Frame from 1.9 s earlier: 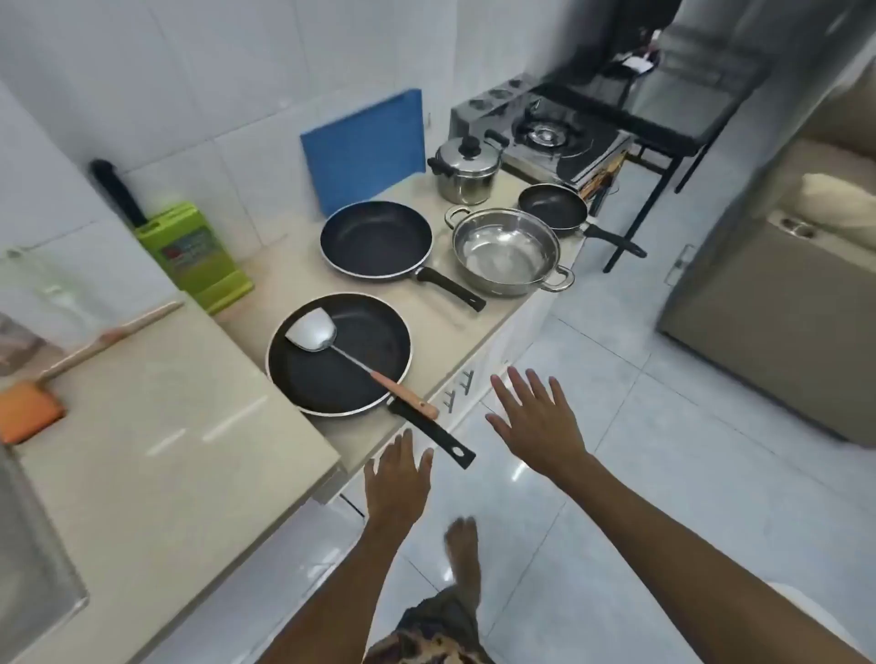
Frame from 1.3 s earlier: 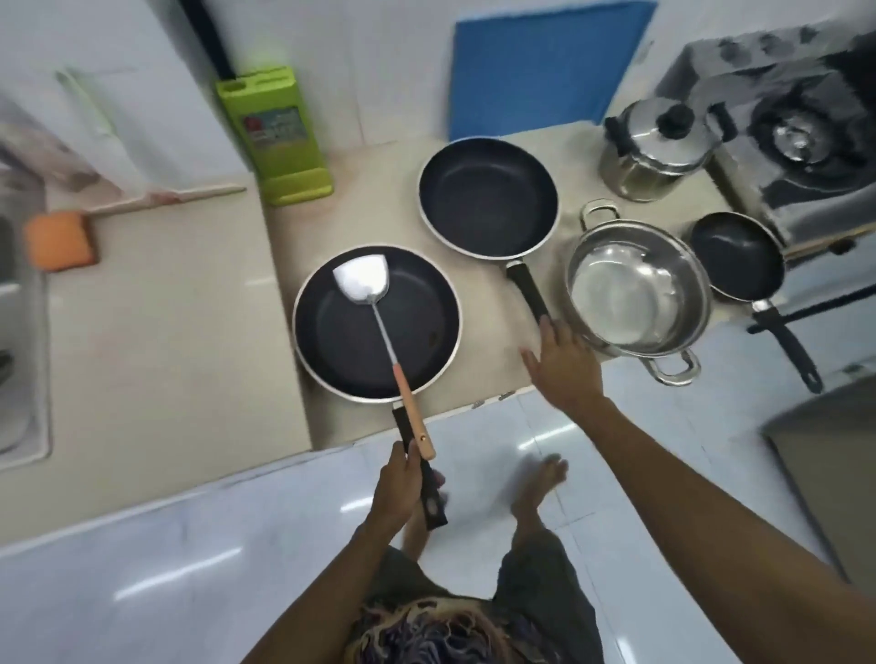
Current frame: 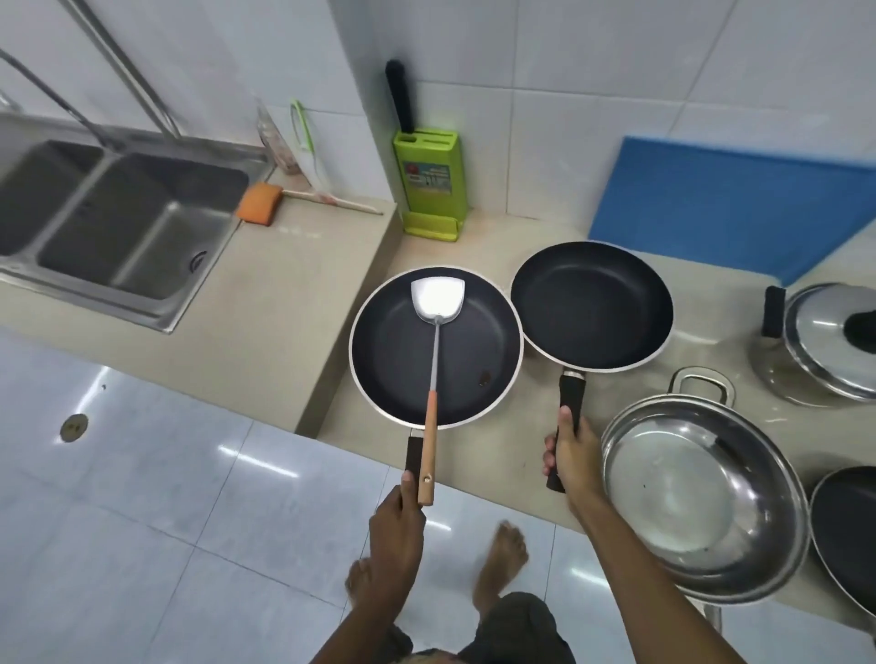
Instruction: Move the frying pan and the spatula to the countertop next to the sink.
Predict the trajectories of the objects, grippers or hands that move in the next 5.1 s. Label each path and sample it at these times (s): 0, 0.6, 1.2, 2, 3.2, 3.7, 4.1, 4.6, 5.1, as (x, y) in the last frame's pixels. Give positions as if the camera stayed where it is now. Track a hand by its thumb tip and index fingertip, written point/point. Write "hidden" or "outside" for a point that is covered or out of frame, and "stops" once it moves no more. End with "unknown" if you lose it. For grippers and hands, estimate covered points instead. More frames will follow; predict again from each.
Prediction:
large black frying pan: (435, 348) (160, 312) outside outside outside outside outside outside outside
metal spatula with wooden handle: (434, 381) (168, 354) outside outside outside outside outside outside outside
medium black frying pan: (591, 307) (475, 269) (4, 229) outside outside outside outside outside outside
left hand: (410, 477)/(427, 510) (172, 454)/(215, 488) outside outside outside outside outside outside outside
right hand: (564, 408)/(551, 422) (428, 421)/(423, 443) outside outside outside outside outside outside outside

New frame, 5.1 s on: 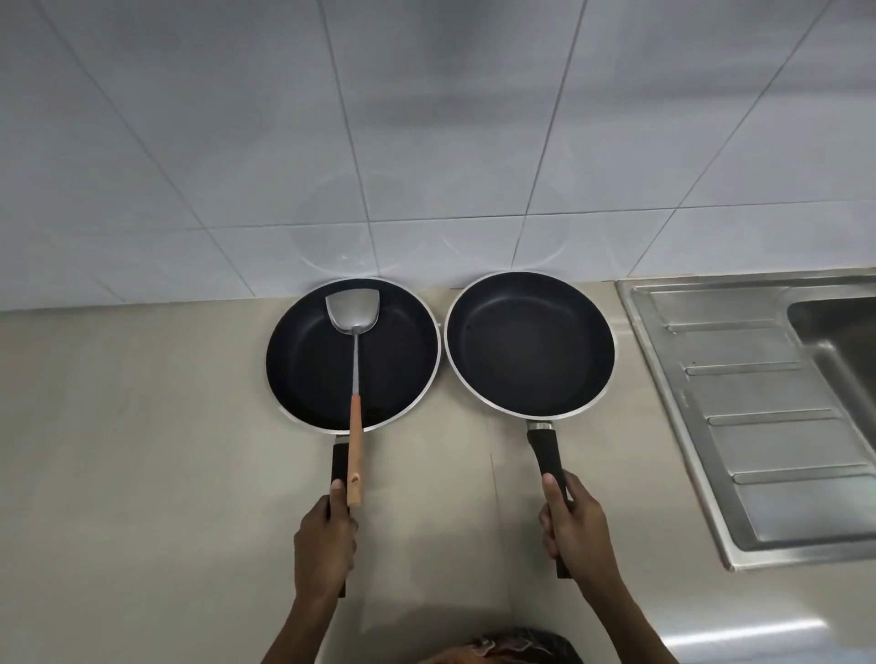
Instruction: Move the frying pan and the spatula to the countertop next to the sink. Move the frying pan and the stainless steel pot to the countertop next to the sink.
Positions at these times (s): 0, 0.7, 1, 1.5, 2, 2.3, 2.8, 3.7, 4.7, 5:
medium black frying pan: (530, 345) (529, 344) (527, 342) (526, 335) (522, 340) (500, 335) stops
left hand: (334, 481)/(352, 525) (340, 482)/(351, 521) (339, 478)/(350, 520) (337, 476)/(352, 513) (347, 508)/(348, 548) (448, 659)/outside outside outside outside outside
right hand: (548, 478)/(538, 485) (543, 484)/(540, 495) (541, 481)/(540, 492) (544, 474)/(540, 490) (546, 488)/(546, 517) (588, 659)/outside outside outside outside outside

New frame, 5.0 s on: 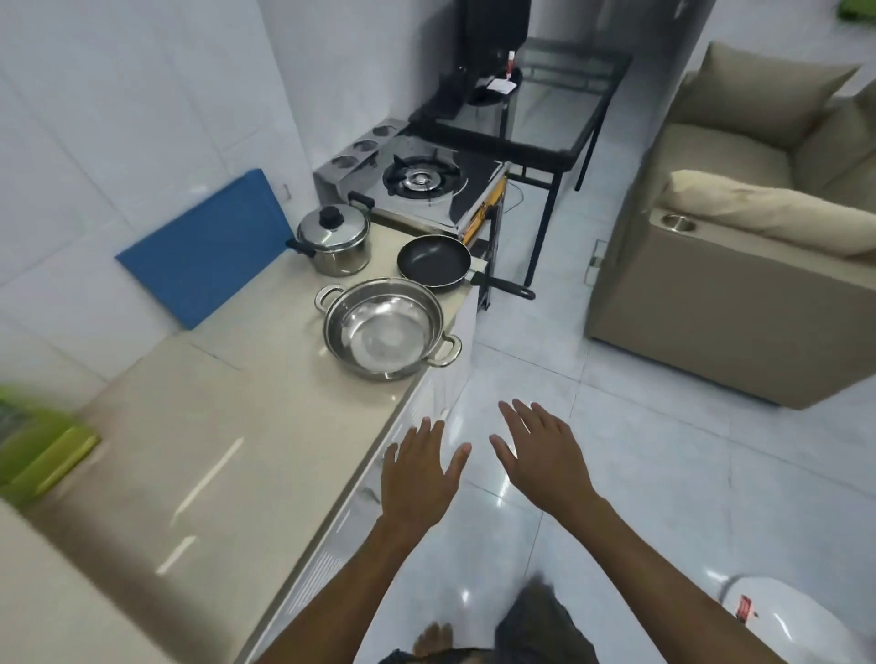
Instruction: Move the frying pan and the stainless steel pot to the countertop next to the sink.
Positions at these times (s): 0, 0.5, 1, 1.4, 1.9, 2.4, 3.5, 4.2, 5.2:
open stainless steel pot: (383, 329) (383, 329) (383, 325) (382, 328) (303, 386) outside hidden hidden hidden
small black frying pan: (434, 261) (434, 261) (434, 255) (435, 254) (386, 260) outside hidden hidden hidden
left hand: (465, 445)/(439, 421) (431, 333)/(453, 339) (438, 328)/(441, 324) (434, 333)/(426, 342) (370, 402)/(362, 408) outside unknown
right hand: (495, 437)/(506, 405) (503, 273)/(505, 261) (488, 279)/(480, 265) (490, 279)/(481, 262) (458, 298)/(443, 272) (180, 594)/(127, 556) unknown

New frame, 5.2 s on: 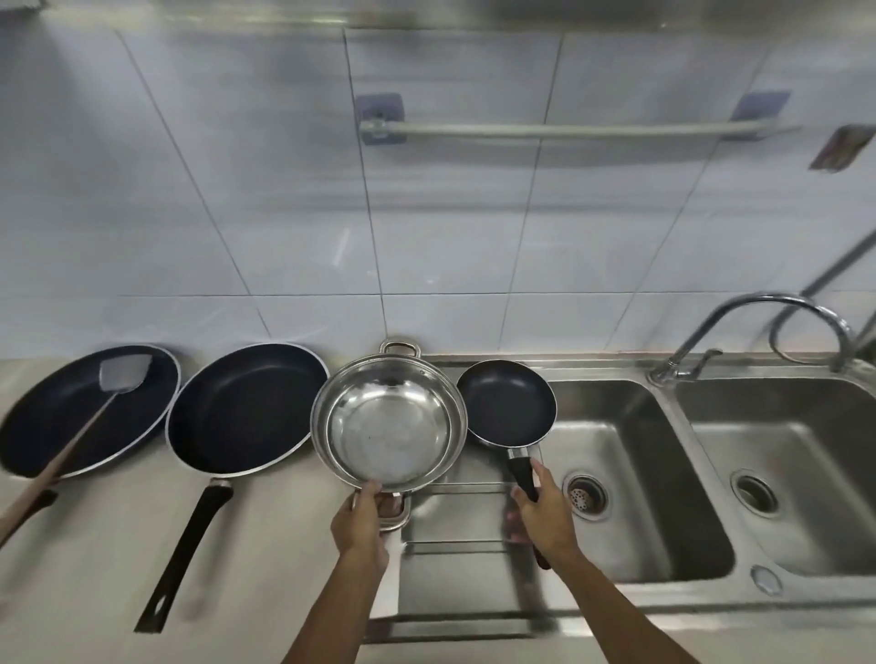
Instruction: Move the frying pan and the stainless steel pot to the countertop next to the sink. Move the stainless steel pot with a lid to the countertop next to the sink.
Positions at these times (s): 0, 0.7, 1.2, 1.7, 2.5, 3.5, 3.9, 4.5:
open stainless steel pot: (389, 423) (392, 417) (391, 413) (389, 411) (365, 401) stops
small black frying pan: (506, 404) (503, 390) (502, 387) (501, 387) (483, 384) stops
left hand: (383, 486)/(380, 486) (378, 470)/(372, 473) (378, 469)/(377, 472) (377, 474)/(387, 484) outside outside outside outside
right hand: (514, 492)/(524, 462) (508, 474)/(523, 440) (510, 474)/(526, 437) (514, 507)/(526, 474) outside outside outside outside

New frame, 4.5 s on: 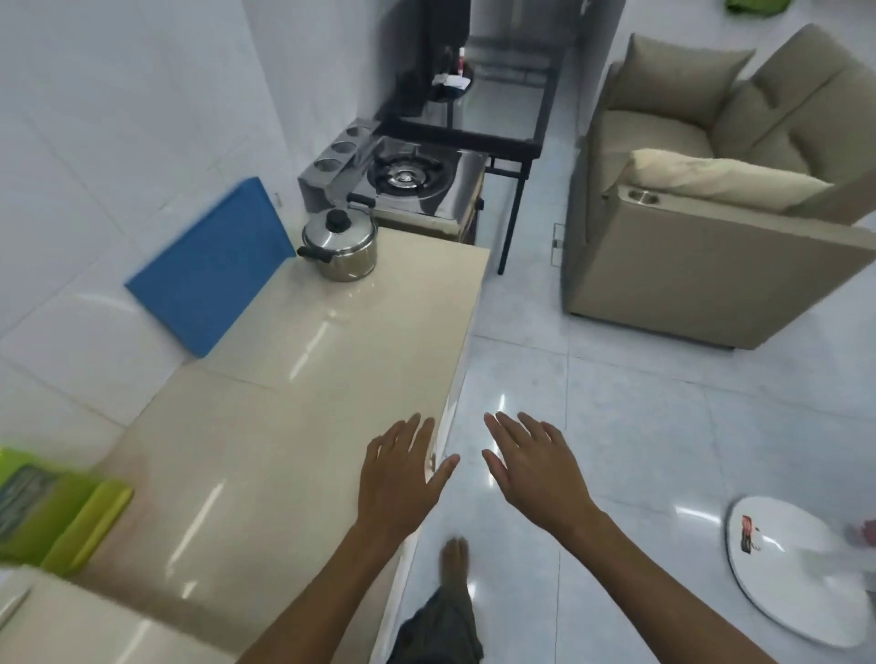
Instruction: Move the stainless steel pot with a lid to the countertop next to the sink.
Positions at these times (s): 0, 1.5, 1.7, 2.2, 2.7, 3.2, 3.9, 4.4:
stainless steel pot with lid: (341, 242) (340, 249) (341, 253) (347, 263) (344, 381) outside hidden hidden
left hand: (454, 459)/(429, 422) (321, 240)/(310, 246) (318, 244)/(307, 245) (338, 258)/(324, 259) (404, 408)/(375, 405) outside unknown
right hand: (490, 456)/(495, 426) (362, 190)/(353, 191) (357, 192)/(350, 194) (353, 192)/(343, 196) (324, 261)/(297, 267) outside unknown

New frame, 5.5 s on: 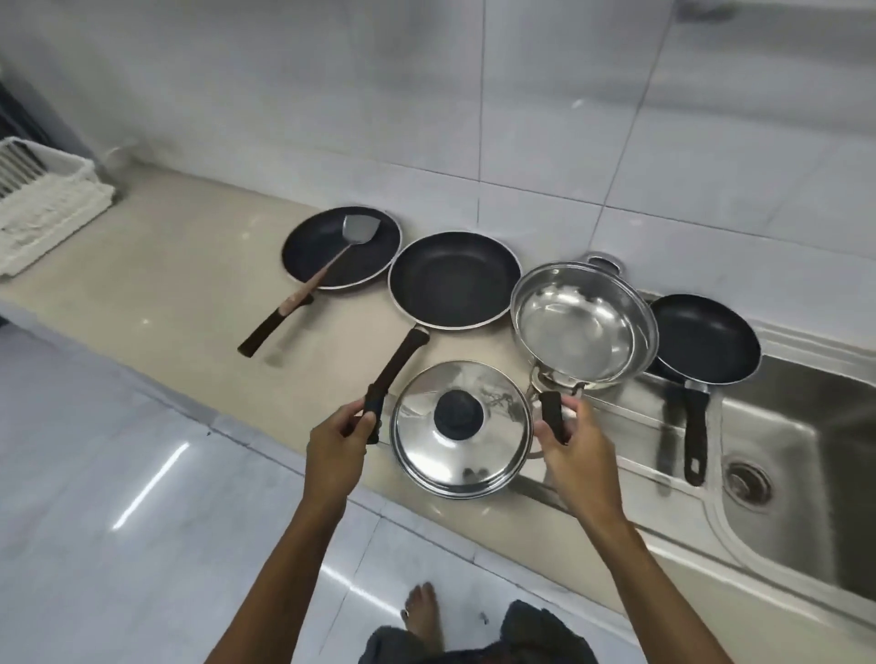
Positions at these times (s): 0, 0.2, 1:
stainless steel pot with lid: (460, 429) (448, 409) (445, 386)
left hand: (368, 412)/(373, 399) (365, 388)/(368, 376) (374, 359)/(374, 348)
right hand: (535, 422)/(550, 400) (521, 411)/(537, 391) (512, 398)/(528, 378)

